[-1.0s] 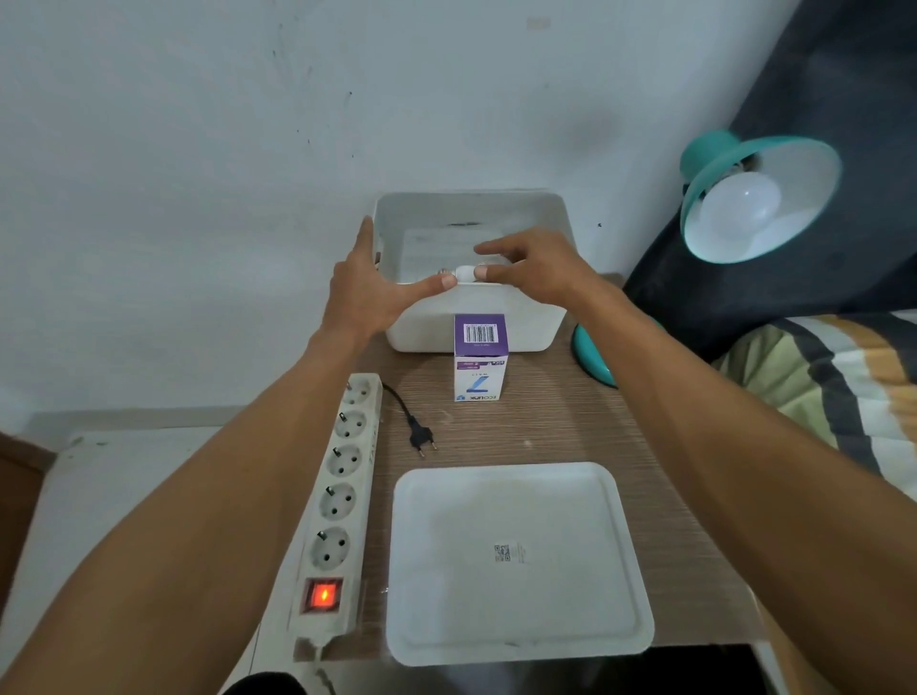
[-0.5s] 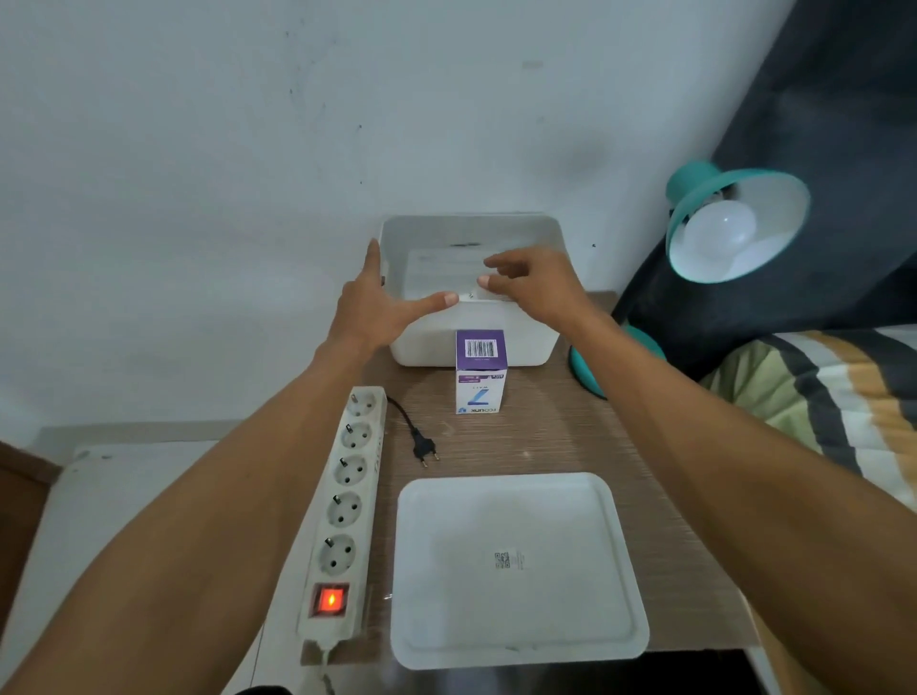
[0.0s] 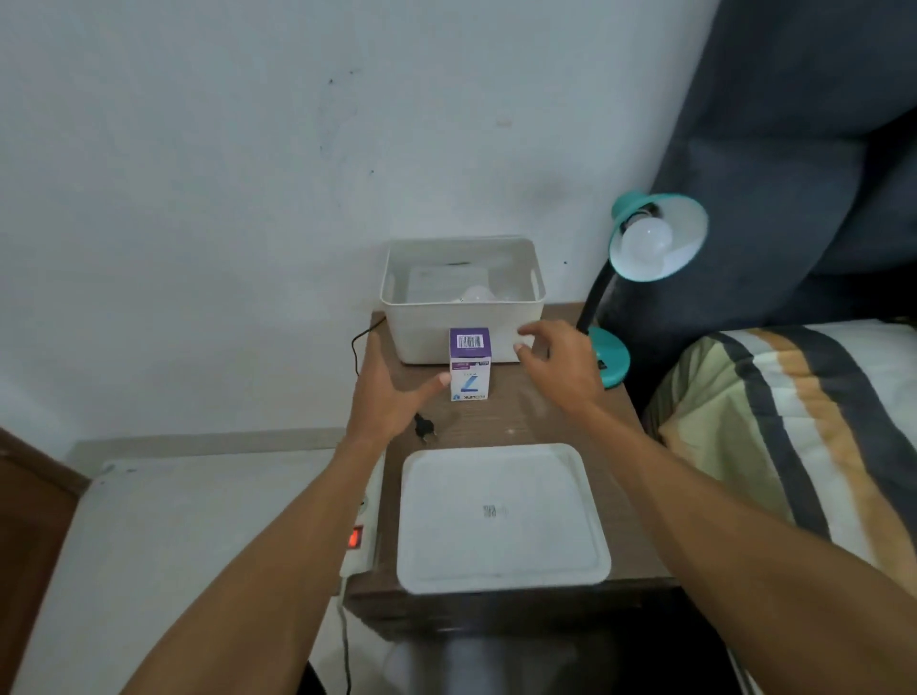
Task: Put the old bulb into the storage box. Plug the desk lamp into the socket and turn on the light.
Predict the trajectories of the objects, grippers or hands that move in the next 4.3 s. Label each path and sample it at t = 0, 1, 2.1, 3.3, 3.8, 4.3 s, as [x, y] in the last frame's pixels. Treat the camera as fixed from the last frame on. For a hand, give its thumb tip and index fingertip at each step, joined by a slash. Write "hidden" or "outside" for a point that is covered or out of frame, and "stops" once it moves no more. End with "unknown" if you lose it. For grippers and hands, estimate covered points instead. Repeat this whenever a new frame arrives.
white storage box lid: [500, 516] [500, 519] [469, 294] [462, 271] stops
left hand: [451, 376]/[389, 333] [494, 534]/[420, 479] [450, 301]/[391, 267] [440, 275]/[400, 263] [427, 271]/[399, 272] [397, 373]/[380, 372]
right hand: [518, 344]/[521, 331] [560, 508]/[578, 480] [514, 288]/[555, 258] [496, 264]/[523, 267] [505, 258]/[526, 241] [429, 337]/[425, 332]

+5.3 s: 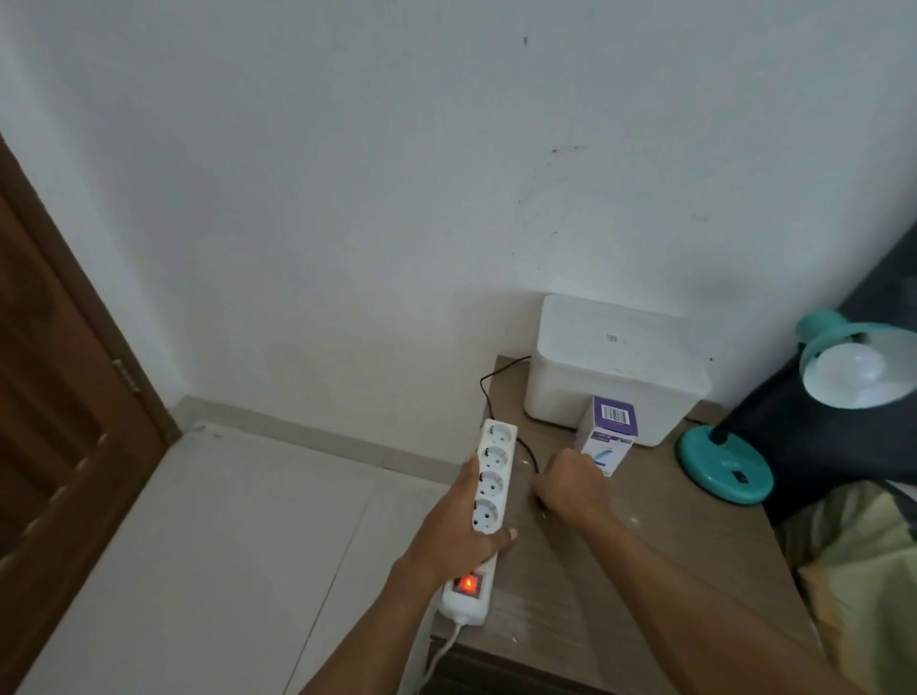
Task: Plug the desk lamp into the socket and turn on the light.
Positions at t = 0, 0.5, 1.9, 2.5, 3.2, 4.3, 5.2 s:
black lamp plug: [542, 500] [511, 443] [489, 456] stops
left hand: [518, 533]/[482, 453] [520, 534]/[486, 452] [519, 529]/[477, 458] [681, 563]/[667, 521] [729, 494]/[710, 456] [718, 494]/[708, 458] [717, 494]/[705, 459]
right hand: [542, 479]/[551, 481] [518, 435]/[519, 428] [523, 463]/[515, 473] [723, 562]/[735, 531] [733, 504]/[744, 477] [728, 502]/[746, 475] [725, 500]/[747, 472]

